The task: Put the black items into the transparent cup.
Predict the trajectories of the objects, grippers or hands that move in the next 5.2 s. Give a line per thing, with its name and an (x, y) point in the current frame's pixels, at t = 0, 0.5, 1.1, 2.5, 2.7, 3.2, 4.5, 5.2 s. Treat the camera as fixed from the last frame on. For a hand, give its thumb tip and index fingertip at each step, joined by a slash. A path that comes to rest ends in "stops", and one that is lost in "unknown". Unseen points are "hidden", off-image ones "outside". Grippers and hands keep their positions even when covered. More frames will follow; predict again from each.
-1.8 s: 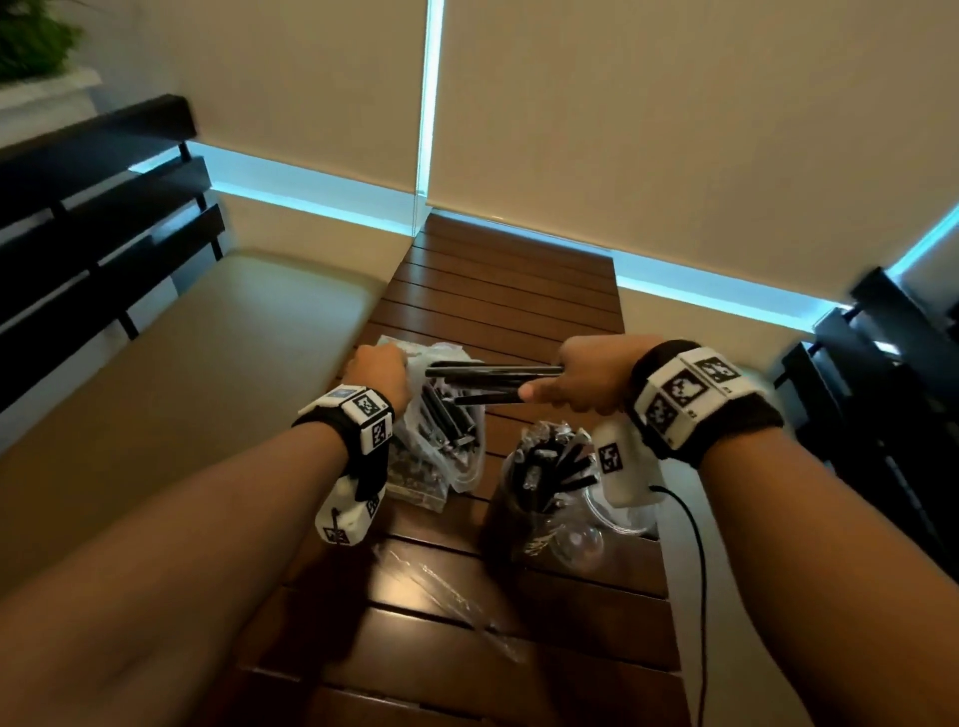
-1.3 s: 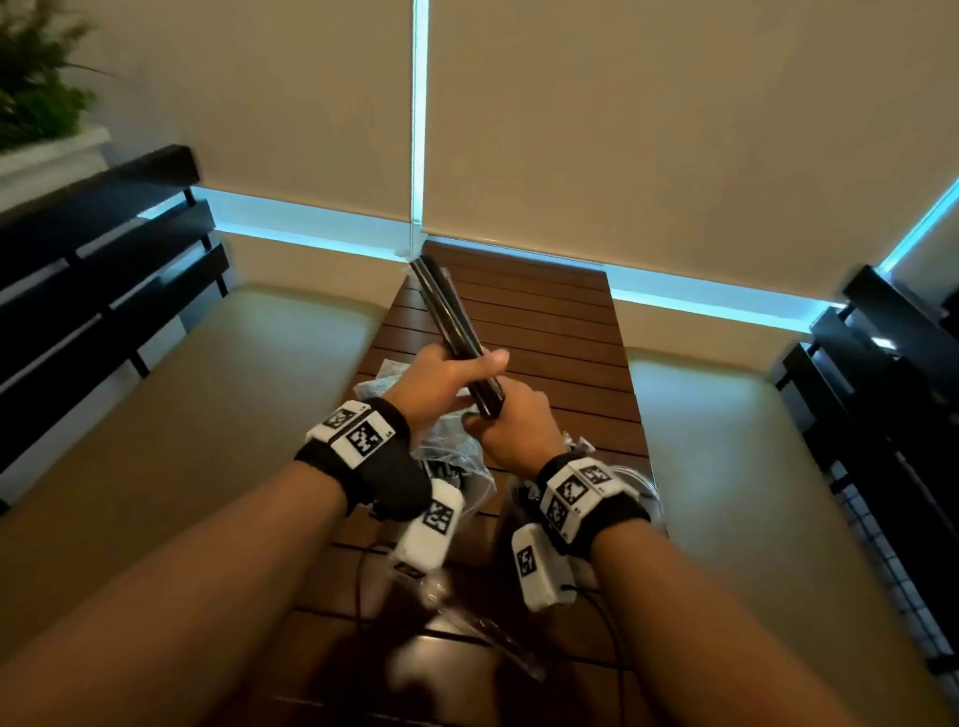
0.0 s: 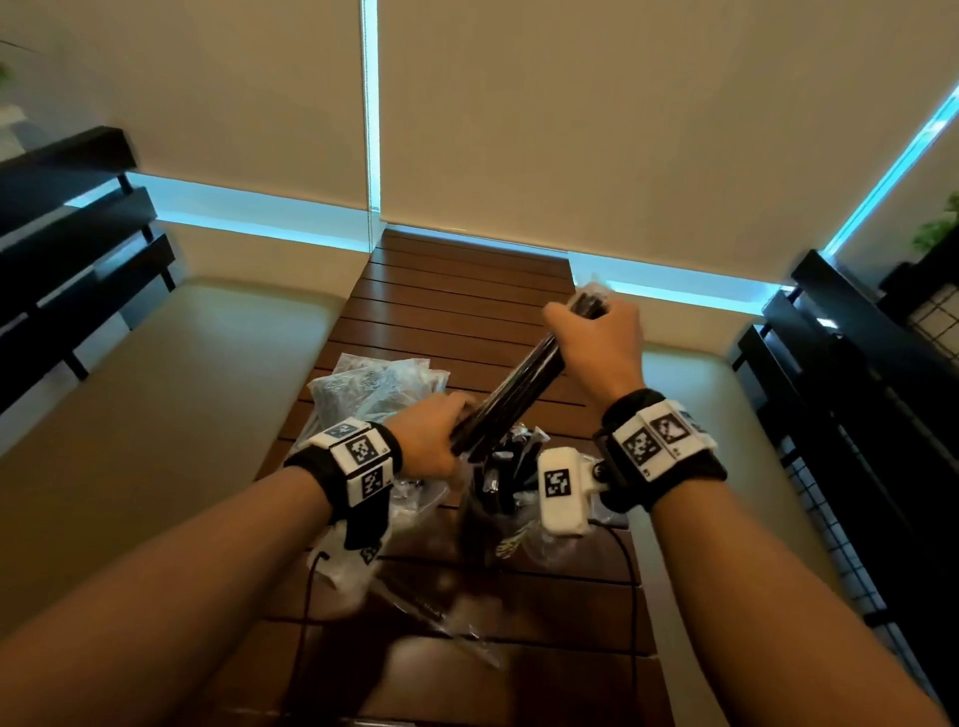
clear plastic bag of straws: (375, 412) (375, 412) (375, 412) (362, 435) (354, 425) (298, 434) (320, 446) (325, 465)
bundle of wrapped black straws: (524, 378) (541, 423) (496, 461) hidden hidden hidden hidden hidden
bundle of wrapped black straws: hidden hidden hidden hidden hidden hidden (353, 423) (360, 351)
left hand: (471, 484)/(477, 414) (479, 485)/(464, 465) (474, 483)/(455, 479) (424, 481)/(411, 411) (350, 433)/(359, 426) (334, 407)/(347, 404) (323, 407)/(318, 417) (381, 423)/(400, 391)
right hand: (545, 308)/(553, 310) (569, 348)/(582, 356) (490, 432)/(509, 424) (448, 406)/(453, 420) (405, 458)/(400, 470) (349, 451)/(367, 441) (368, 432)/(398, 427) (359, 414)/(382, 408)

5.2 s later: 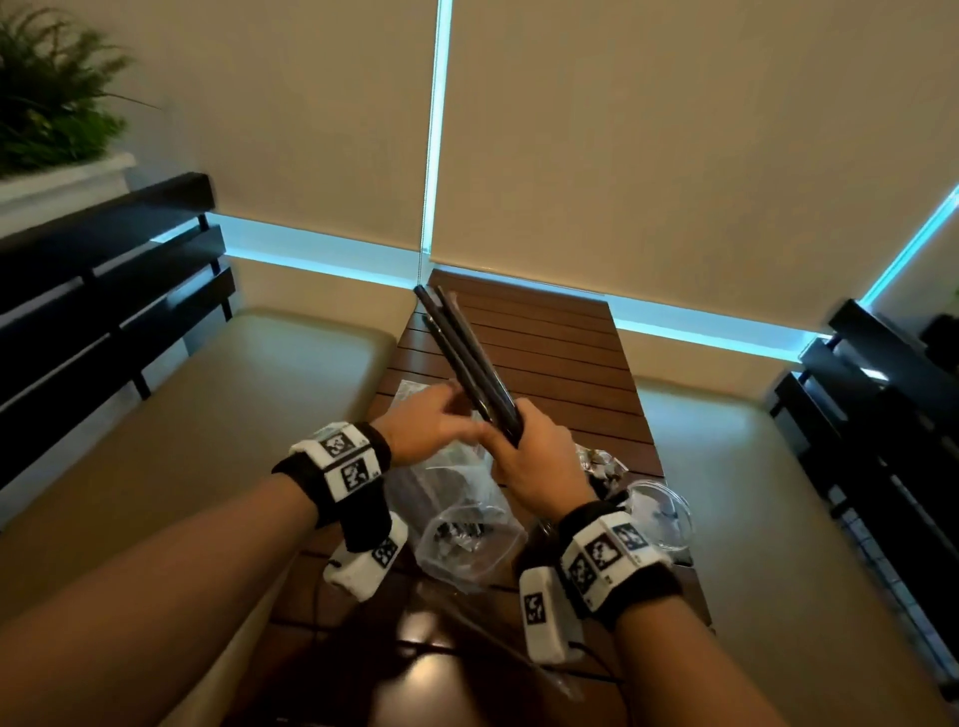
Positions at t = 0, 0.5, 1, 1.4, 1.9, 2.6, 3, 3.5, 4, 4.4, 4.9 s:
clear plastic bag of straws: (453, 502) (453, 502) (453, 502) (453, 502) (453, 502) (453, 502) (453, 502) (453, 502) (453, 502) (453, 502) (418, 464)
bundle of wrapped black straws: (470, 366) (480, 401) (559, 416) (595, 435) (669, 452) (651, 436) (616, 459) (566, 479) (562, 490) hidden hidden
left hand: (488, 433)/(499, 405) (529, 420)/(507, 438) (561, 429)/(562, 460) (585, 458)/(565, 478) (543, 502)/(531, 479) (540, 503)/(538, 498) (538, 497)/(548, 499) (534, 499)/(546, 508) (543, 493)/(550, 500) (533, 485)/(527, 484) (446, 546)/(463, 488)
right hand: (469, 423)/(486, 420) (544, 462)/(526, 454) (580, 314)/(564, 347) (638, 309)/(646, 331) (734, 334)/(730, 381) (721, 345)/(708, 381) (658, 366)/(655, 392) (542, 442)/(556, 455) (577, 450)/(568, 437) (554, 472)/(559, 438) (494, 505)/(508, 521)

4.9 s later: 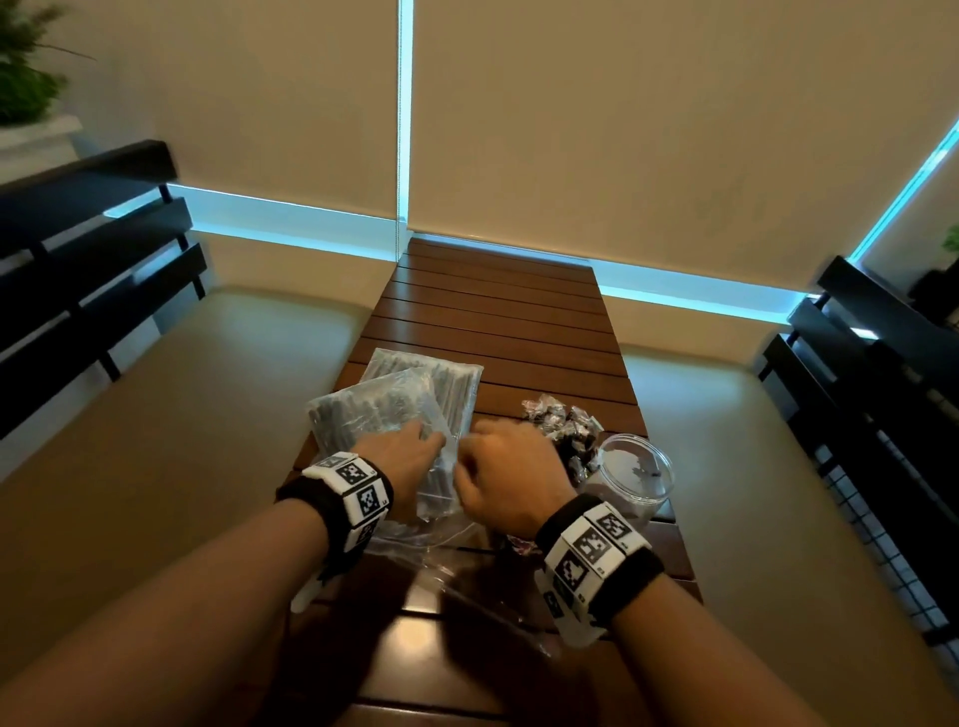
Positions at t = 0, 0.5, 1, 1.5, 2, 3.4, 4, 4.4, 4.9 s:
clear plastic bag of straws: (387, 427) (395, 433) (389, 432) (402, 422) (435, 448) (388, 427) stops
bundle of wrapped black straws: hidden hidden hidden (413, 449) (546, 394) (571, 366) (596, 415) (607, 416) (581, 410)
left hand: (413, 507)/(431, 448) (404, 418)/(424, 407) (410, 412)/(433, 409) (410, 402)/(426, 404) (435, 419)/(438, 419) (588, 420)/(568, 388) (500, 485)/(512, 478) (519, 474)/(526, 472) (528, 471)/(528, 466)
right hand: (457, 460)/(474, 476) (396, 456)/(399, 451) (409, 475)/(416, 464) (438, 450)/(437, 441) (567, 448)/(589, 411) (567, 323)/(580, 341) (643, 345)/(656, 364) (671, 340)/(672, 355) (577, 345)/(590, 339)

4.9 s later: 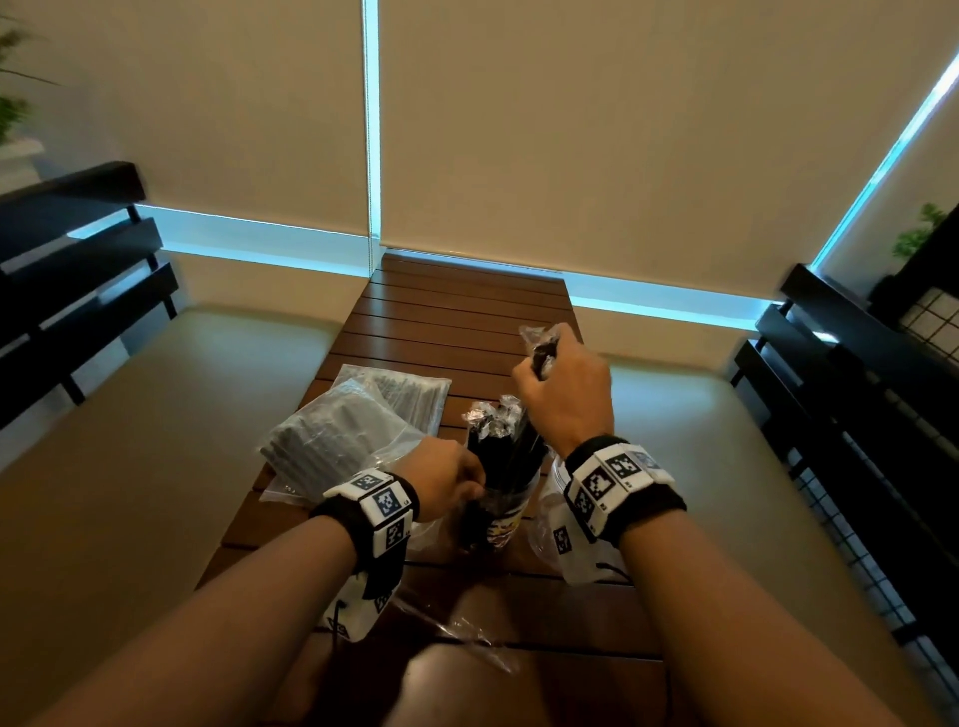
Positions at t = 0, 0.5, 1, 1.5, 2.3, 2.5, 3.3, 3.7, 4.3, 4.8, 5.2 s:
clear plastic bag of straws: (342, 444) (342, 444) (342, 444) (342, 444) (331, 469) (321, 467) (366, 464) (376, 471) (328, 466) stops
bundle of wrapped black straws: (527, 420) (509, 440) hidden hidden hidden hidden hidden hidden hidden hidden hidden
bundle of wrapped black straws: hidden hidden hidden hidden hidden hidden (459, 452) (469, 522) (445, 358) (432, 361) (483, 371)
left hand: (482, 483)/(483, 478) (479, 479)/(482, 476) (476, 479)/(479, 483) (467, 464)/(454, 439) (346, 433)/(374, 429) (335, 443)/(365, 440) (378, 436)/(389, 439) (384, 440)/(387, 433) (473, 455)/(480, 402) (451, 385)/(423, 399) (500, 397)/(492, 394)
right hand: (522, 356)/(534, 350) (497, 389)/(519, 333) (476, 405)/(480, 401) (471, 412)/(483, 385) (365, 492)/(374, 466) (352, 498)/(361, 469) (475, 478)/(505, 460) (481, 576)/(514, 535) (499, 436)/(509, 449) (534, 313)/(522, 314) (482, 303)/(509, 294)

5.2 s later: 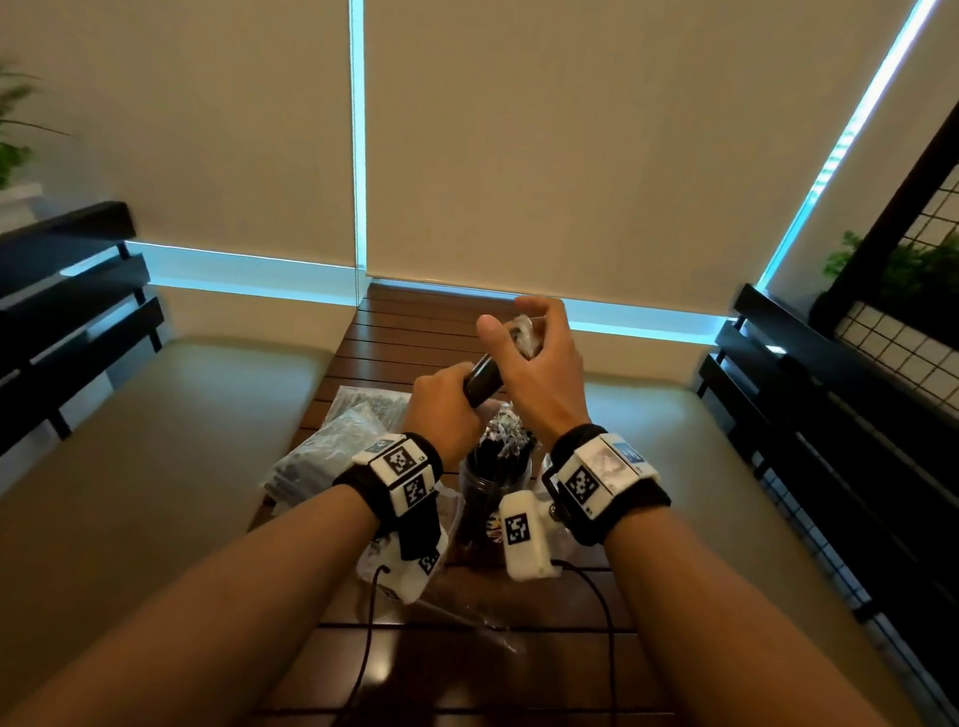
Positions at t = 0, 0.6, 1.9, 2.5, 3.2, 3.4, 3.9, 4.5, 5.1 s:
clear plastic bag of straws: (337, 457) (337, 457) (337, 457) (337, 457) (366, 458) (372, 454) (350, 465) (364, 457) (338, 443)
bundle of wrapped black straws: (485, 375) (539, 407) (490, 448) hidden hidden hidden hidden hidden hidden
bundle of wrapped black straws: hidden hidden hidden hidden hidden hidden hidden (410, 454) (433, 350)
left hand: (499, 398)/(493, 395) (469, 487)/(485, 474) (482, 472)/(484, 475) (469, 472)/(464, 469) (371, 447)/(380, 446) (372, 455)/(379, 442) (357, 446)/(374, 440) (361, 447)/(373, 444) (458, 406)/(463, 382)
right hand: (486, 318)/(505, 311) (557, 357)/(559, 373) (479, 390)/(486, 411) (470, 413)/(475, 398) (391, 499)/(407, 513) (367, 482)/(363, 482) (360, 510)/(369, 509) (426, 461)/(449, 450) (439, 401)/(475, 412)

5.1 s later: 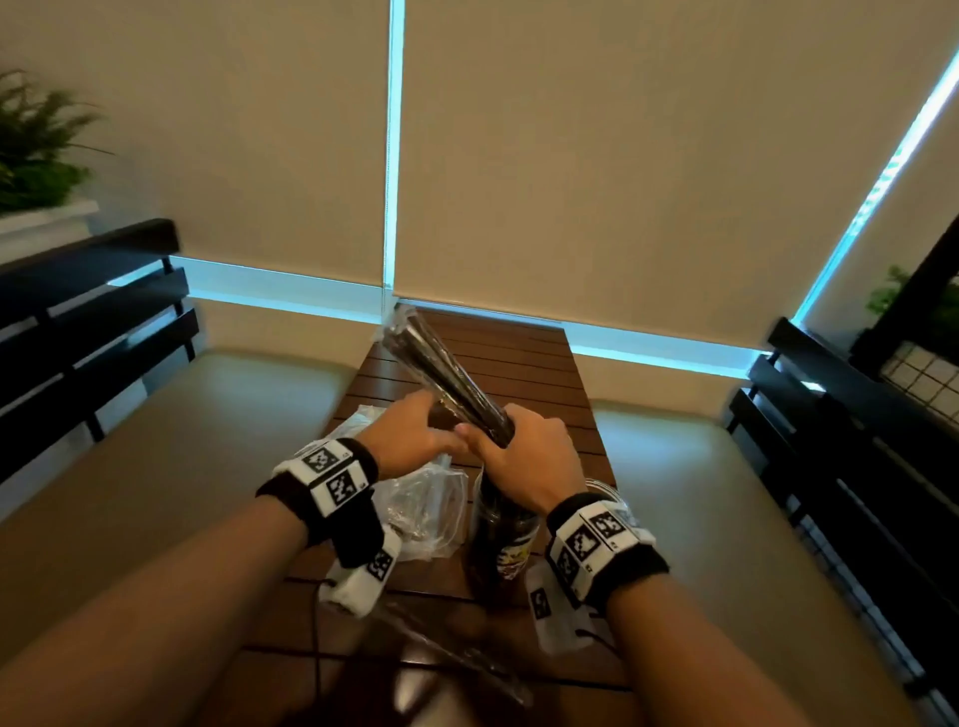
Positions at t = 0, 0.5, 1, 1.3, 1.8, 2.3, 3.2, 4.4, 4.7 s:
clear plastic bag of straws: (405, 487) (405, 487) (405, 487) (405, 487) (405, 487) (405, 487) (405, 487) (405, 487) (369, 476)
bundle of wrapped black straws: (450, 379) (433, 392) (454, 394) (443, 395) (452, 398) (472, 408) (501, 424) hidden hidden
left hand: (471, 439)/(478, 413) (474, 351)/(455, 374) (492, 365)/(475, 391) (469, 353)/(459, 376) (477, 362)/(469, 382) (505, 381)/(492, 409) (539, 408)/(510, 362) (512, 432)/(494, 408) (409, 533)/(403, 459)
right hand: (453, 432)/(490, 445) (422, 474)/(458, 444) (468, 494)/(508, 440) (486, 474)/(509, 441) (481, 487)/(507, 443) (474, 485)/(506, 440) (469, 490)/(511, 442) (468, 503)/(516, 432) (456, 439)/(465, 443)

